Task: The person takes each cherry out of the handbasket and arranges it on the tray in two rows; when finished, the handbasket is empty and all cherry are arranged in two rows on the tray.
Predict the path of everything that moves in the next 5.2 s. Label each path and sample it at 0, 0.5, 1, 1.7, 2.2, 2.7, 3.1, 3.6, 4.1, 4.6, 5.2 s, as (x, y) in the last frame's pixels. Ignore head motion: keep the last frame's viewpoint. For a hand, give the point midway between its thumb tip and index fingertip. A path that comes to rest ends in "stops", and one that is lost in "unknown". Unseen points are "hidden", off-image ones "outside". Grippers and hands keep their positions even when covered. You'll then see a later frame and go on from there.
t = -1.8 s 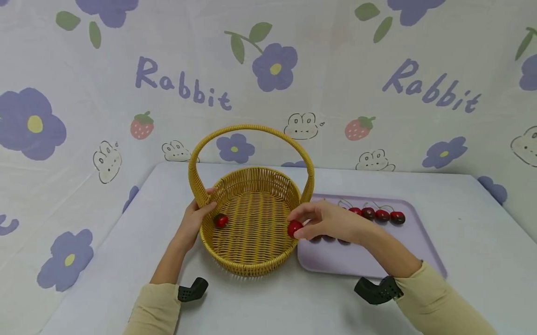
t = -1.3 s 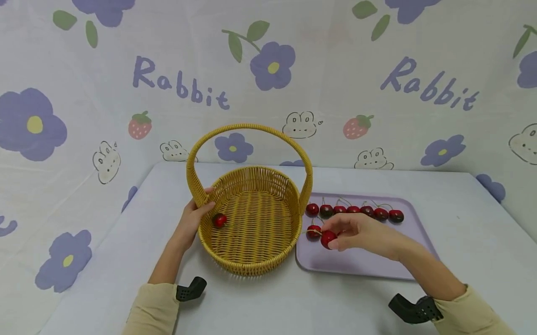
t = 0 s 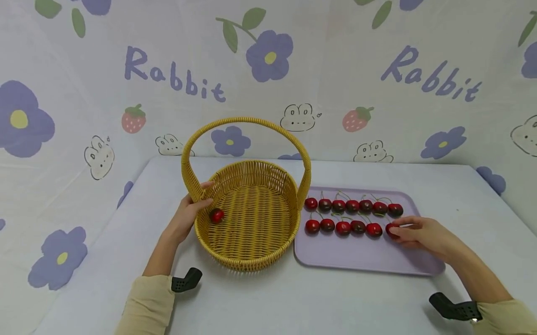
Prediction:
right hand: (384, 222) (380, 222) (380, 222) (389, 218) (379, 203) (340, 204) (308, 200) (275, 192) (253, 188) (238, 192) (232, 198)

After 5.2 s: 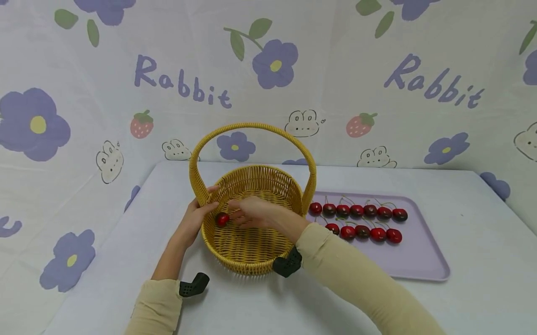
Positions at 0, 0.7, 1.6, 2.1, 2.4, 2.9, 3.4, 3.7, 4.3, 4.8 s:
red cherry: (222, 220) (222, 220) (222, 220) (222, 220) (220, 247) (221, 242) (239, 225) (250, 220) (269, 230) (298, 237)
right hand: (237, 202) (233, 195) (225, 215) (226, 227) (225, 233) (227, 233) (242, 216) (252, 209) (266, 218) (292, 226)

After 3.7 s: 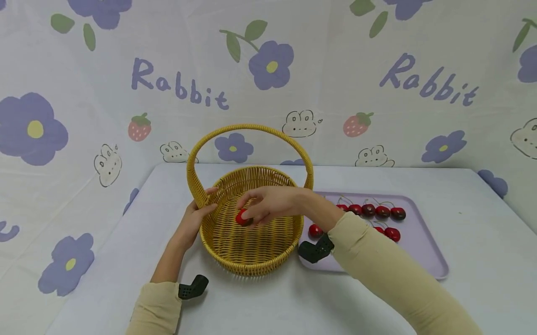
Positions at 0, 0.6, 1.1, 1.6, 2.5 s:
red cherry: (244, 218) (262, 227) (292, 234) (336, 235) hidden
right hand: (250, 210) (264, 219) (290, 226) (331, 226) unknown

